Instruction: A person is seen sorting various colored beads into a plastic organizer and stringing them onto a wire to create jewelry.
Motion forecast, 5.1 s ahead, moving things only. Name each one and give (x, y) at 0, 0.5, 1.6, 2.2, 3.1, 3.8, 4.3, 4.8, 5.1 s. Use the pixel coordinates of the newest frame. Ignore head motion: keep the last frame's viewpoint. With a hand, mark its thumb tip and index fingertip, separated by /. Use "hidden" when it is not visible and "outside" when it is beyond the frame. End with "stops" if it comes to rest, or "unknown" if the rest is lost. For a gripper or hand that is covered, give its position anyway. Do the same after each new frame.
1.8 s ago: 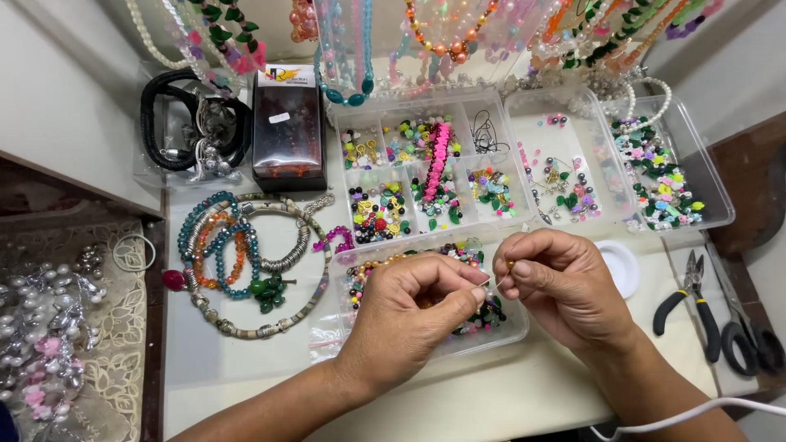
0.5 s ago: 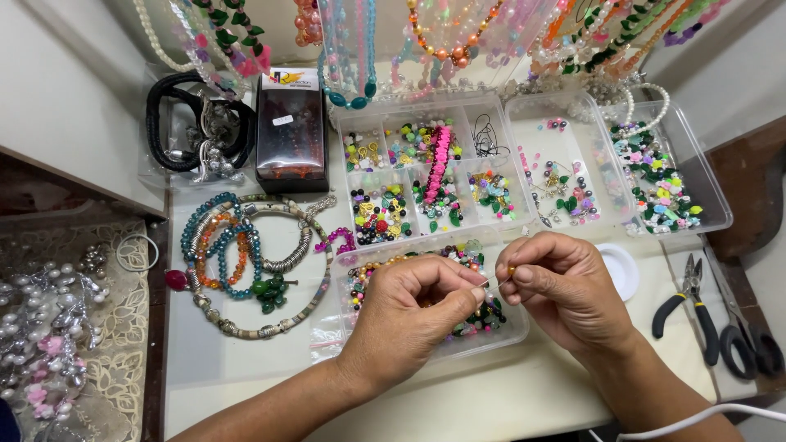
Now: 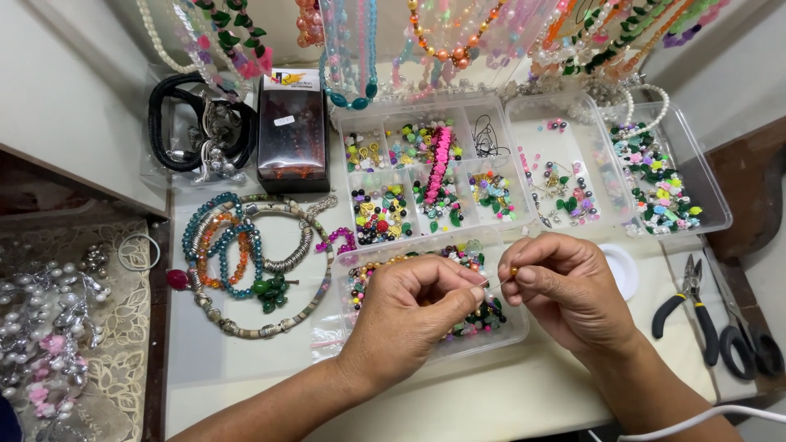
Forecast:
golden pearl bead strand on clear wire: (372, 268) (371, 268) (371, 269) (371, 269) (390, 265) (409, 277) (406, 267) (408, 270) (414, 276)
left hand: (479, 290)/(476, 305) (478, 291)/(476, 305) (479, 292)/(478, 306) (479, 291)/(478, 305) (474, 299)/(478, 301) (485, 325)/(487, 325) (484, 327)/(486, 322) (490, 335)/(489, 334) (495, 343)/(490, 343)
right hand: (519, 278)/(519, 267) (518, 267)/(507, 252) (515, 278)/(510, 263) (518, 283)/(515, 269) (487, 327)/(494, 317) (496, 338)/(498, 319) (492, 342)/(496, 325) (547, 272)/(533, 264) (510, 201)/(508, 177)

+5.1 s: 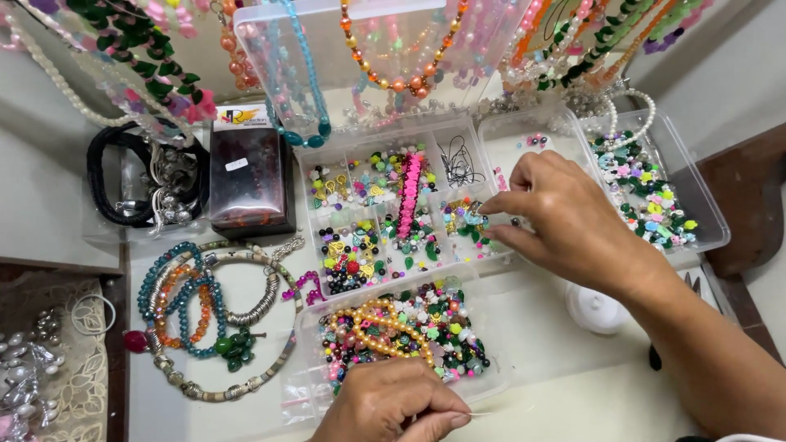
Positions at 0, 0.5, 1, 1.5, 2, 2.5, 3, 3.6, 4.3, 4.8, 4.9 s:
left hand: (470, 412)/(464, 412) (461, 397)/(462, 415) (459, 399)/(464, 416) (455, 394)/(461, 415) (455, 397)/(462, 418) (447, 403)/(450, 422) (443, 405)/(448, 421) (450, 407)/(452, 424) (450, 403)/(454, 421) (458, 402)/(457, 426) (460, 401)/(458, 428)
right hand: (487, 235)/(484, 209) (475, 206)/(477, 191) (471, 211)/(469, 196) (477, 211)/(492, 214) (480, 193)/(490, 205) (496, 197)/(481, 207) (500, 189)/(479, 197) (475, 197)/(453, 196) (459, 206)/(430, 203) (480, 204)/(461, 204) (470, 204)/(462, 209)

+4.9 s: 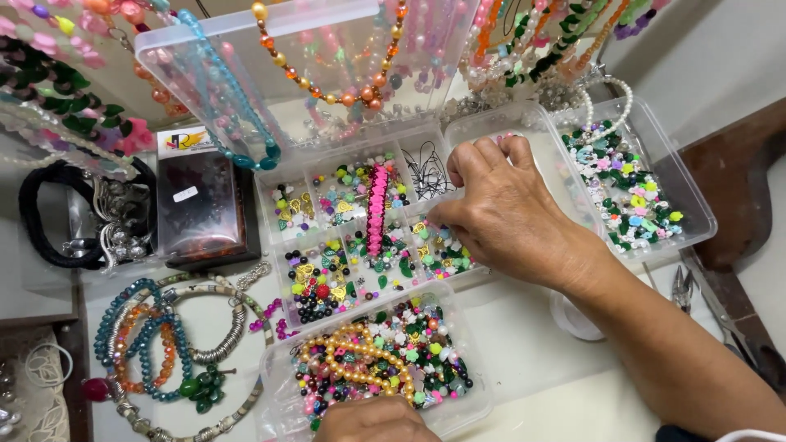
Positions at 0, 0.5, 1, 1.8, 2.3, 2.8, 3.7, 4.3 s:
left hand: (439, 435)/outside (437, 436)/outside (441, 437)/outside outside outside outside outside outside
right hand: (444, 215)/(436, 219) (437, 221)/(439, 224) (443, 221)/(444, 225) (443, 219)/(448, 224) (414, 201)/(421, 216) (452, 213)/(430, 231) (486, 240)/(477, 258) (501, 236)/(476, 245)

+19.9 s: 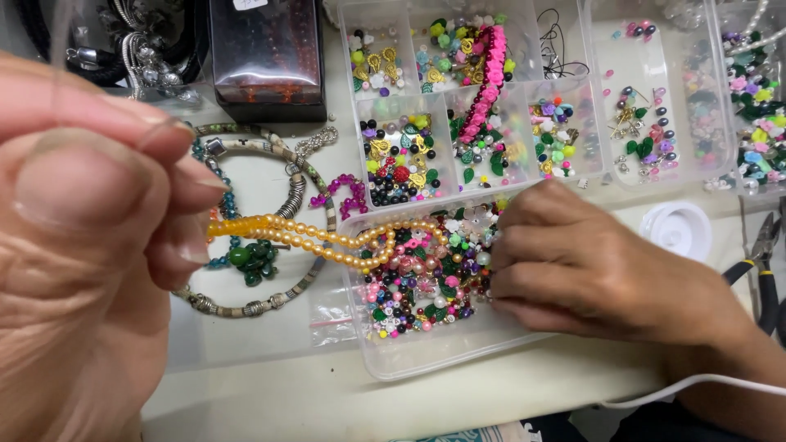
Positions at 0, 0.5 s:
golden pearl bead strand on clear wire: (322, 241) (355, 267)
left hand: (31, 243)/(41, 236) (247, 410)/(261, 358)
right hand: (499, 302)/(508, 292) (547, 238)/(532, 240)

